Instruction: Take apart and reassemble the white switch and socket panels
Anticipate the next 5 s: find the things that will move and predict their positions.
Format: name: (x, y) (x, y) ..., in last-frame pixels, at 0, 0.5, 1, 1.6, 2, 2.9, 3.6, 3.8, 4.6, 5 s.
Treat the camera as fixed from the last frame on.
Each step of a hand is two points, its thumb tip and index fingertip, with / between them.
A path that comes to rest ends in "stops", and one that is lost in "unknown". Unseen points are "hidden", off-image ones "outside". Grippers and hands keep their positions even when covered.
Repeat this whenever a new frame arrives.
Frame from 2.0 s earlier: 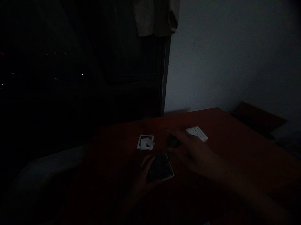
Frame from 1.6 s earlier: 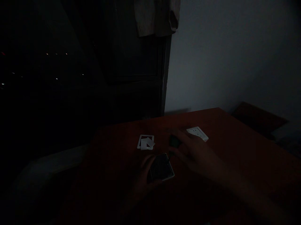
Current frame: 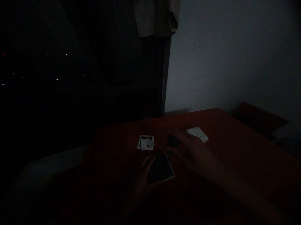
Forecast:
green and black screwdriver: (171, 144) (171, 145) (172, 144) (172, 142) (175, 144) (171, 148) (172, 146) (175, 144) (174, 145) (184, 146)
left hand: (161, 180)/(157, 157) (161, 180)/(157, 157) (161, 180)/(157, 157) (161, 180)/(157, 157) (160, 180)/(157, 157) (160, 180)/(156, 157) (160, 181)/(157, 157) (160, 180)/(157, 157) (160, 181)/(157, 157) (149, 169)/(146, 154)
right hand: (171, 148)/(165, 133) (168, 149)/(164, 136) (167, 146)/(166, 132) (171, 145)/(166, 128) (170, 144)/(169, 132) (175, 154)/(166, 137) (171, 148)/(164, 137) (170, 145)/(170, 138) (170, 147)/(171, 136) (187, 144)/(189, 131)

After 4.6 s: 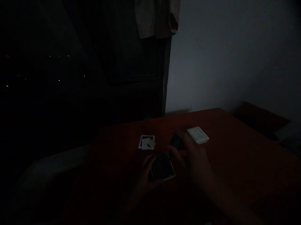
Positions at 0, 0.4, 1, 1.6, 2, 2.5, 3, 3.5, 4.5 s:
green and black screwdriver: (175, 144) (185, 145) (194, 152) (191, 151) (184, 150) (189, 149) (183, 151) (184, 147) (185, 147)
white switch panel base with dark interior: (163, 167) (162, 168) (162, 168) (162, 168) (159, 169) (155, 170) (159, 166) stops
left hand: (161, 180)/(158, 156) (150, 169)/(147, 153) (129, 163)/(133, 165) (139, 181)/(142, 174) (139, 185)/(145, 183) (136, 180)/(146, 171) (142, 165)/(148, 165) (149, 164)/(152, 164) (150, 165)/(154, 165)
right hand: (171, 146)/(171, 135) (188, 143)/(189, 130) (197, 149)/(198, 138) (191, 154)/(190, 143) (189, 155)/(187, 144) (191, 151)/(189, 141) (185, 156)/(181, 143) (184, 150)/(180, 145) (186, 150)/(184, 143)

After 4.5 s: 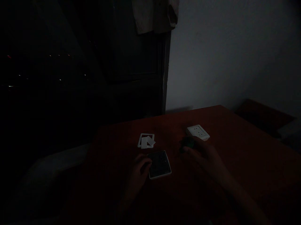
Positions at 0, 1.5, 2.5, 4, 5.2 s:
green and black screwdriver: (185, 146) (186, 145) (162, 145) (158, 147) (154, 144)
left hand: (149, 163)/(153, 163) (149, 164)/(153, 164) (156, 176)/(151, 154) stops
right hand: (186, 148)/(183, 141) (186, 149)/(184, 141) (161, 147)/(161, 142) (157, 150)/(157, 145) (153, 142)/(144, 127)

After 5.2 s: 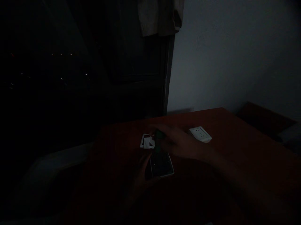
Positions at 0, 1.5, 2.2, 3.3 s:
right hand: (157, 142)/(149, 127) (156, 150)/(148, 139) (148, 152)/(148, 140) (160, 143)/(155, 133)

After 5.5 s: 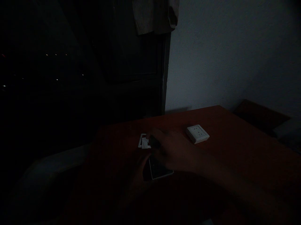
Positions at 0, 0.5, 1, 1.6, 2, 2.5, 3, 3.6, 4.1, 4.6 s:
green and black screwdriver: (153, 146) (155, 147) (155, 145) (178, 144) (174, 149) (174, 152) (182, 153) (177, 155) stops
right hand: (155, 150)/(150, 140) (156, 152)/(152, 142) (146, 148)/(155, 139) (186, 137)/(186, 139) (172, 150)/(173, 145) (171, 153)/(173, 148) (181, 152)/(183, 147) (177, 159)/(178, 151) stops

